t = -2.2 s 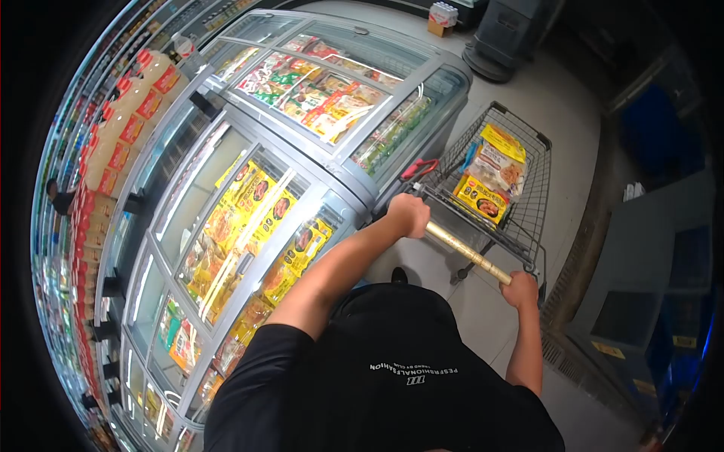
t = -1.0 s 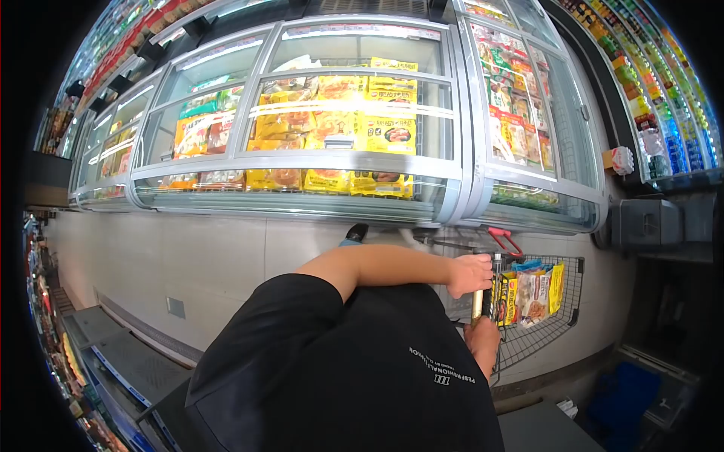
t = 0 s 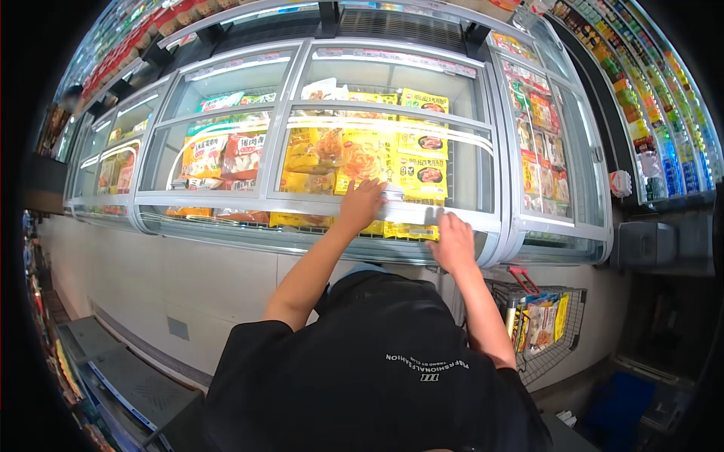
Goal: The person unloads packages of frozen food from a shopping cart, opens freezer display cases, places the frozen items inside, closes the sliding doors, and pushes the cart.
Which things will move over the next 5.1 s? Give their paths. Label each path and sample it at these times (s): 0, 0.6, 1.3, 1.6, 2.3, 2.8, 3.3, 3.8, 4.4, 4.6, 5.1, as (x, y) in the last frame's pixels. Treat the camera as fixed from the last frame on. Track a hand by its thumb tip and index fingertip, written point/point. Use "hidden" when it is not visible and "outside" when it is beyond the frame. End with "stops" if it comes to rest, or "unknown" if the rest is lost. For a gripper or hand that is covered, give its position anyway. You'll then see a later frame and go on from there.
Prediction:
sliding glass freezer door: (387, 156) (384, 137) (394, 86) (392, 85) (387, 82) (402, 82) stops
yellow sausage package: (519, 329) (519, 329) (519, 329) (519, 329) (519, 329) (519, 329) (519, 329) (515, 332) (505, 328) stops
left hand: (384, 200)/(383, 185) (381, 178)/(377, 160) (386, 116)/(384, 103) (387, 109)/(384, 97) (381, 104)/(380, 97) (382, 105)/(374, 95) (528, 252)/(540, 246) (546, 340)/(543, 328) (522, 331)/(522, 323) (521, 330)/(520, 322) (520, 326)/(516, 318)
right hand: (431, 244)/(442, 217) (392, 179)/(394, 166) (398, 116)/(399, 107) (398, 110)/(398, 101) (418, 191)/(420, 179) (492, 299)/(502, 293) (546, 373)/(547, 376) (523, 355)/(519, 357) (521, 355)/(516, 357) (519, 355)/(515, 353) (514, 354)/(513, 355)

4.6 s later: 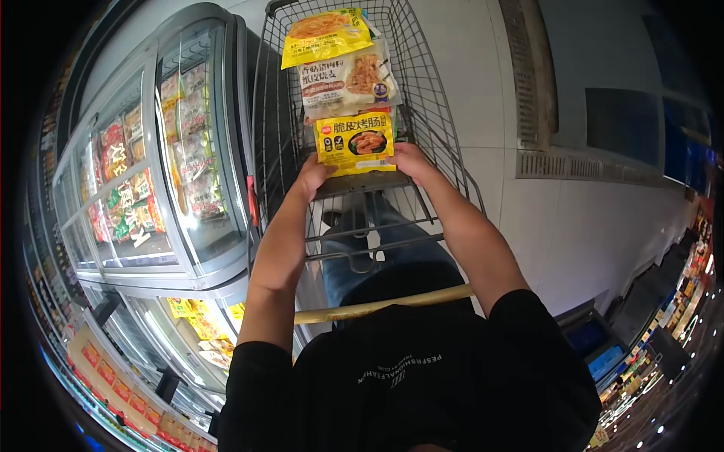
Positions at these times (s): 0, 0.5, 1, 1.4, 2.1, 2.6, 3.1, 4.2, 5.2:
yellow sausage package: (355, 142) (358, 144) (355, 140) (309, 166) (247, 325) (241, 345) (214, 321) (220, 295) (220, 295)
left hand: (338, 170)/(330, 155) (333, 165)/(326, 161) (327, 162)/(319, 154) (284, 239)/(272, 209) (247, 396)/(225, 377) (249, 401)/(234, 390) (224, 359)/(218, 356) (255, 330)/(259, 322) (224, 354)/(213, 355)
right hand: (384, 159)/(387, 150) (384, 163)/(389, 153) (382, 159)/(388, 144) (355, 183)/(350, 152) (251, 379)/(219, 357) (234, 385)/(212, 373) (204, 355)/(198, 340) (232, 318)/(235, 312) (239, 361)/(234, 348)

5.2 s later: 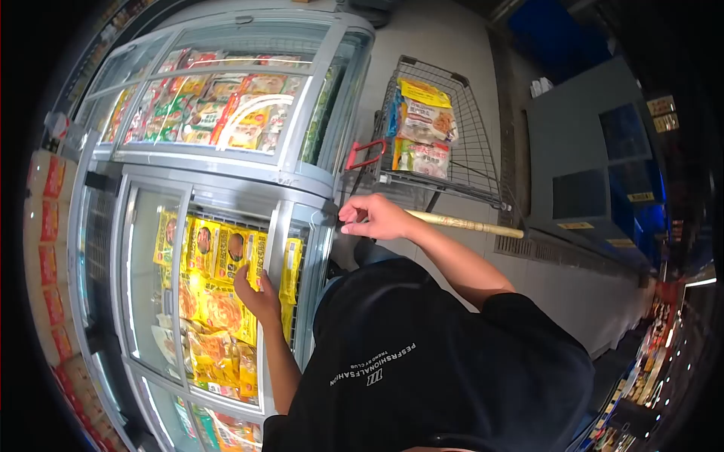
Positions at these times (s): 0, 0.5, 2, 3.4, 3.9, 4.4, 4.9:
white shumai package: (428, 122) (428, 122) (426, 120) (404, 197) (338, 277) (310, 322) (314, 320)
left hand: (262, 273)/(246, 266) (402, 177)/(396, 156) (414, 128)/(412, 131) (365, 219)/(375, 194) (313, 333)/(322, 293) (313, 363)/(295, 340) (322, 360)/(299, 337)
right hand: (347, 231)/(347, 216) (450, 164)/(452, 161) (450, 137)/(450, 139) (445, 173)/(420, 152) (360, 253)/(332, 227) (310, 302)/(278, 287) (312, 301)/(283, 286)

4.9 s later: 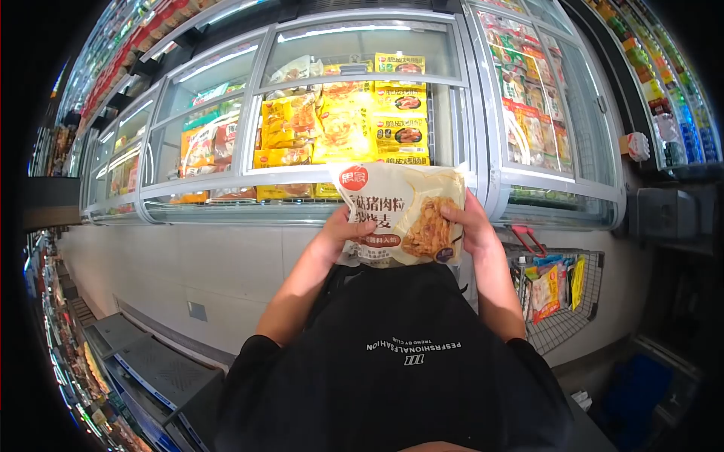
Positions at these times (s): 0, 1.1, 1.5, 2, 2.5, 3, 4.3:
white shumai package: (400, 215) (348, 168) (308, 127) (302, 84) (294, 73) (296, 75) (295, 69)
left hand: (373, 226)/(384, 201) (306, 173)/(320, 155) (282, 126)/(290, 116) (286, 93)/(279, 91) (279, 77)/(271, 80) (281, 72)/(274, 74) (401, 205)/(407, 202)
right hand: (442, 209)/(436, 180) (364, 168)/(368, 142) (314, 114)/(322, 107) (308, 73)/(310, 69) (294, 70)/(303, 61) (310, 96)/(317, 85) (454, 291)/(463, 294)

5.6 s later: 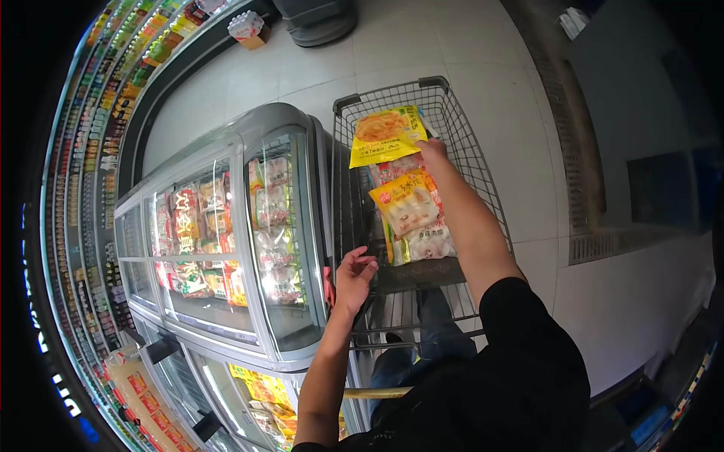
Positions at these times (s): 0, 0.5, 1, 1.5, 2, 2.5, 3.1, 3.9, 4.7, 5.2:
yellow pancake package: (387, 136) (391, 164) (366, 364) outside outside outside (273, 438) (248, 401) stops
left hand: (373, 262)/(365, 248) (339, 217)/(363, 220) (343, 348)/(357, 321) outside/(291, 450) outside outside (288, 441)/(285, 436) (261, 406)/(255, 407) (287, 424)/(280, 417) (306, 436)/(299, 430)
right hand: (415, 140)/(418, 140) (429, 175)/(421, 155) (457, 363)/(438, 331) outside/(311, 442) outside/(293, 449) outside/(278, 447) (276, 426)/(273, 417) (265, 394)/(252, 383) (275, 414)/(268, 407) (304, 428)/(295, 425)

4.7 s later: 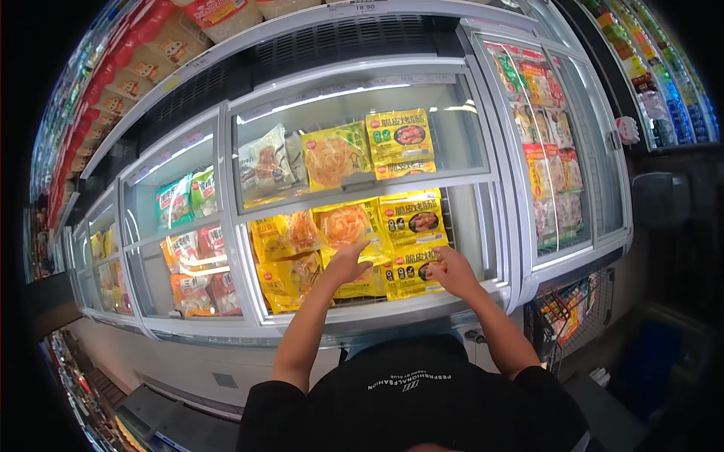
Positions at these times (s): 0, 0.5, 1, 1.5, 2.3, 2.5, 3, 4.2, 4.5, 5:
yellow and red dumpling package: (569, 316) (569, 316) (569, 316) (569, 316) (566, 318) (560, 319) (574, 342) (433, 351) (424, 337) (408, 330)
left hand: (371, 264)/(367, 241) (409, 323)/(413, 310) (505, 347)/(517, 341) (576, 366)/(582, 360) (573, 329)/(567, 312) (566, 322)/(561, 312) (581, 343)/(580, 340) (406, 376)/(415, 358) (403, 369)/(404, 350) (387, 354)/(390, 338)
right hand: (432, 269)/(435, 251) (489, 347)/(495, 339) (520, 408)/(530, 406) (569, 398)/(572, 397) (567, 339)/(567, 339) (564, 339)/(564, 340) (581, 364)/(582, 358) (464, 379)/(465, 351) (447, 361)/(449, 334) (433, 351)/(435, 321)

